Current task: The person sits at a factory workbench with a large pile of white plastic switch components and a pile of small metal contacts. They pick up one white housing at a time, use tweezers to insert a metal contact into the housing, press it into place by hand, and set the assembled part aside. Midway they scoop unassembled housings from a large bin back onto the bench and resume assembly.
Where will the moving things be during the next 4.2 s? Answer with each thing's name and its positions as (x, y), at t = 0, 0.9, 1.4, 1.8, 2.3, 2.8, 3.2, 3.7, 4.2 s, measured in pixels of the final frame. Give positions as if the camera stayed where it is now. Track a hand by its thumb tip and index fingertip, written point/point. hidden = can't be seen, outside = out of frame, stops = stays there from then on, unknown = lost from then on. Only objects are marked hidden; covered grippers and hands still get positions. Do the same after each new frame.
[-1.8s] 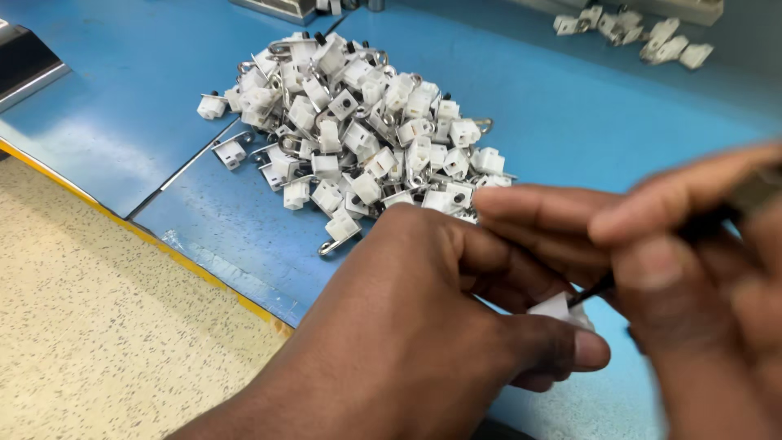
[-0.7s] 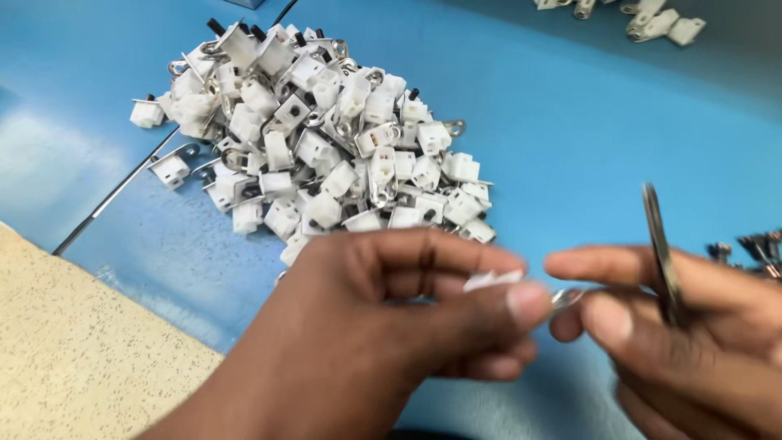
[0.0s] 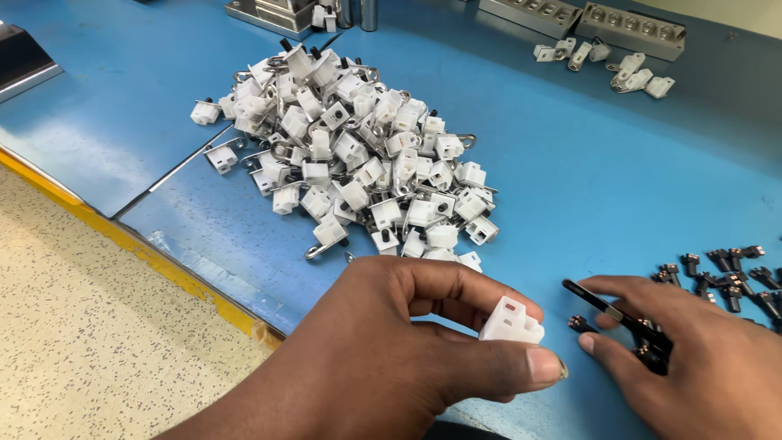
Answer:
metal tweezers: (621, 318) (700, 211) (638, 211) (654, 217) (619, 187) (593, 259) (583, 287) (682, 327) (645, 362)
white switch housing: (511, 324) (519, 293) (520, 284) (539, 267) (522, 269) (297, 55) (302, 71) stops
white switch housing: (635, 81) (635, 81) (635, 81) (635, 81) (635, 81) (560, 219) (508, 313) (481, 349) (513, 342)
black and copper contact: (582, 325) (522, 285) (528, 285) (544, 272) hidden hidden hidden hidden hidden
left hand: (545, 362)/(529, 351) (559, 331)/(530, 338) (556, 315)/(540, 328) (579, 301)/(555, 312) (559, 295)/(542, 294) (298, 62)/(279, 48) (522, 325)/(500, 300) (491, 376)/(478, 359) (532, 367)/(513, 350)
right hand: (597, 352)/(601, 297) (665, 217)/(651, 195) (615, 127)/(595, 141) (674, 198)/(646, 199) (610, 207)/(591, 203) (597, 87)/(603, 90) (604, 267)/(600, 273) (636, 367)/(652, 344) (617, 388)/(625, 367)

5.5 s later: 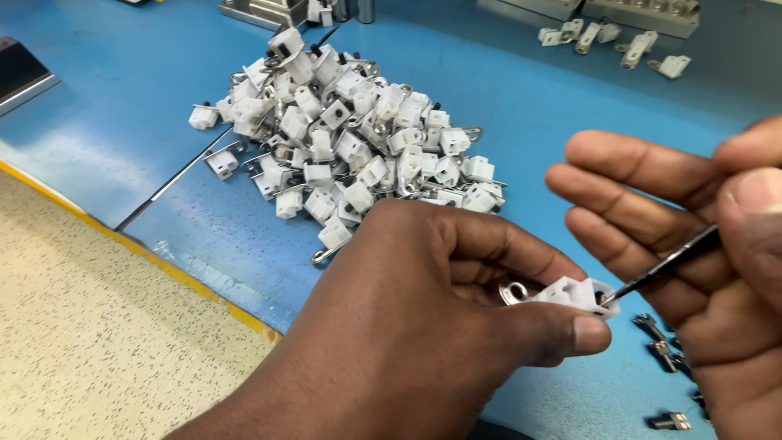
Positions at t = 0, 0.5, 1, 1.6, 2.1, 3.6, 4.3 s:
metal tweezers: (696, 247) hidden hidden (713, 218) (629, 209) (670, 213) hidden
white switch housing: (579, 297) (360, 74) hidden hidden hidden hidden hidden
white switch housing: (673, 66) (673, 66) (662, 102) (516, 320) (549, 322) (571, 314) hidden
left hand: (574, 332)/(545, 314) (391, 104)/(387, 85) (435, 91)/(410, 20) (526, 349)/(510, 336) (585, 335)/(561, 333) (577, 340)/(561, 332) (422, 78)/(392, 30)
right hand: (760, 174)/(709, 162) (671, 97)/(672, 82) (620, 132)/(627, 112) (681, 249)/(699, 252) (620, 232)/(632, 226) (638, 218)/(603, 220) (595, 95)/(594, 86)

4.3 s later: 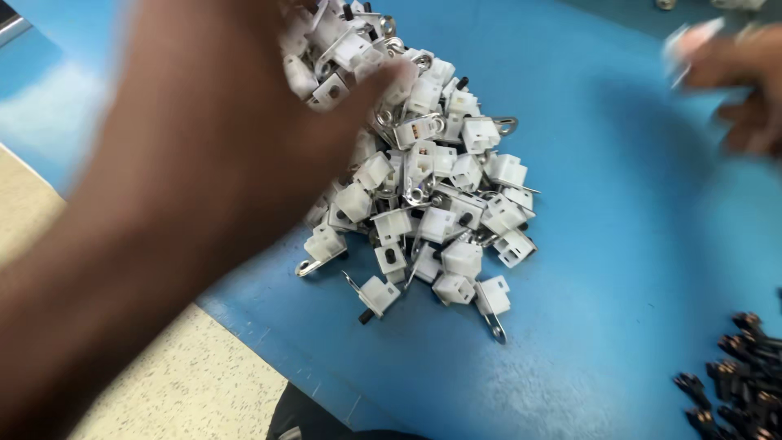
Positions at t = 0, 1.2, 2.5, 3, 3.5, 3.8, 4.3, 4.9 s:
metal tweezers: hidden outside outside (709, 140) (674, 279) (659, 336) (771, 428) outside
white switch housing: (693, 44) (571, 351) (607, 375) (493, 301) hidden hidden hidden hidden
white switch housing: (736, 27) (736, 27) (736, 27) (632, 239) (586, 332) (569, 366) outside outside
left hand: (418, 60)/outside (603, 438)/(534, 416) (629, 433)/(597, 409) (503, 301)/(488, 274) (384, 65)/(362, 17) outside/(557, 384) outside outside
right hand: (665, 72)/(667, 58) (634, 319)/(653, 312) unknown

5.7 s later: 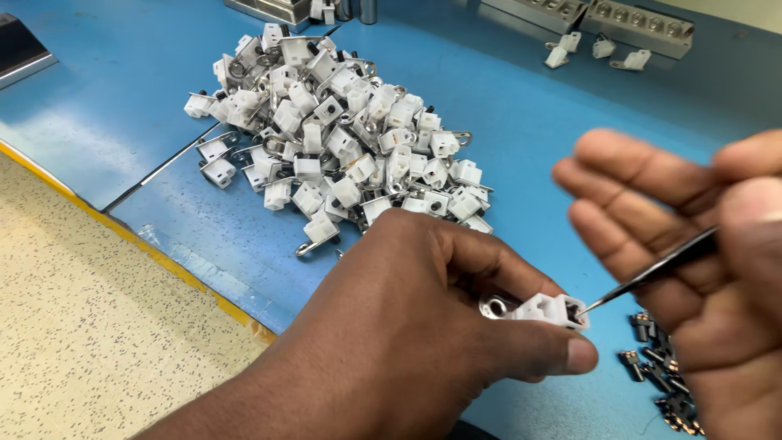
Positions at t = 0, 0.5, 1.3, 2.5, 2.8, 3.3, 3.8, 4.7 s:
metal tweezers: (690, 251) (646, 128) (622, 335) (668, 242) (620, 206) (591, 197) (658, 205) (720, 212)
white switch housing: (550, 313) (427, 189) hidden hidden hidden hidden hidden hidden
white switch housing: (556, 56) (556, 56) (485, 314) (488, 281) (491, 281) (472, 239) hidden hidden
white switch housing: (569, 43) (569, 43) (569, 43) (569, 43) (569, 43) hidden hidden (496, 296)
left hand: (557, 363)/(524, 357) (448, 188)/(441, 183) (494, 343)/(482, 311) (553, 339)/(485, 308) (574, 348)/(495, 313) (550, 287)/(496, 283) (367, 79)/(335, 62) (504, 336)/(489, 334)
right hand: (766, 205)/(718, 188) (612, 115)/(609, 112) (562, 344)/(570, 332) (659, 196)/(607, 182) (652, 135)/(635, 109) (624, 183)/(615, 178) (546, 56)/(551, 57) (672, 261)/(683, 256)

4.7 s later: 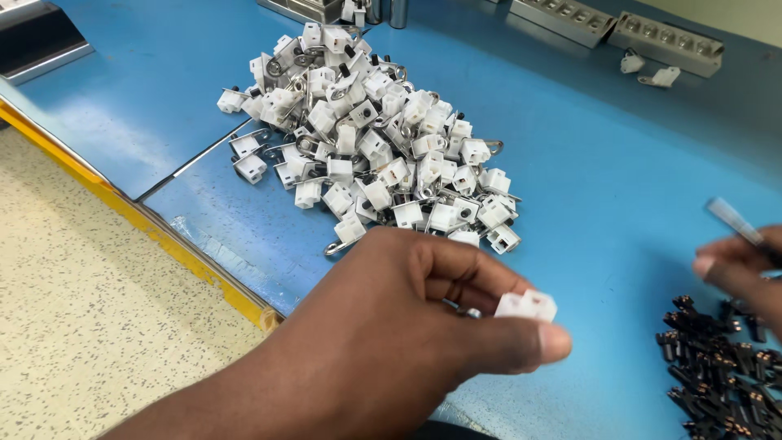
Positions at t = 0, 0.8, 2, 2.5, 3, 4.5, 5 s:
metal tweezers: (748, 232) (721, 240) hidden (634, 153) (716, 322) (753, 255) (711, 249)
white switch housing: (525, 308) (574, 320) hidden hidden hidden hidden hidden
white switch housing: (632, 62) (632, 62) hidden (528, 188) (526, 333) (566, 276) (591, 294)
left hand: (541, 352)/(519, 347) (582, 365)/(554, 359) (365, 97)/(347, 77) (515, 199)/(485, 180) (555, 371)/(519, 368) (591, 312)/(558, 297) (602, 320)/(578, 327)
right hand: (694, 280)/(707, 275) outside/(698, 157) unknown

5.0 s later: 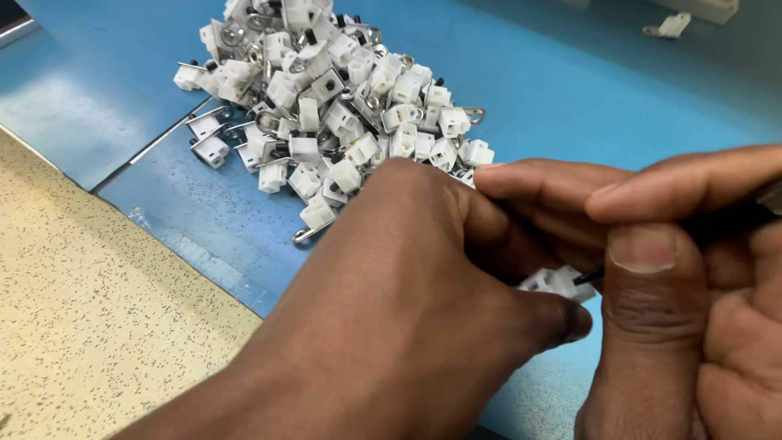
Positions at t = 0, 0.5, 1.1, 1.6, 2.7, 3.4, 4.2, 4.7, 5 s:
metal tweezers: (696, 232) (687, 283) (684, 300) (716, 187) (658, 170) (592, 186) (462, 84) (384, 17) (482, 37)
pile of white switch housings: (336, 104) (336, 104) (336, 104) (336, 104) (336, 104) (336, 104) (319, 109) (281, 73) (277, 63)
white switch housing: (672, 26) (596, 188) (517, 359) (522, 307) (519, 261) hidden hidden hidden hidden
black and copper contact: hidden hidden hidden (655, 233) (522, 263) hidden hidden hidden hidden
left hand: (573, 311)/(549, 316) (283, 60)/(263, 37) (516, 381)/(504, 368) (510, 348)/(497, 319) (512, 290)/(517, 285) (310, 64)/outside (434, 243)/(392, 122) (370, 154)/(317, 51) (394, 184)/(365, 83)
right hand: (656, 167)/(620, 180) (617, 65)/(629, 48) (636, 347)/(637, 316) (650, 228)/(663, 222) (624, 62)/(601, 63) (573, 196)/(547, 213) (451, 103)/(443, 91) (388, 43)/(372, 33) (469, 46)/(459, 37)

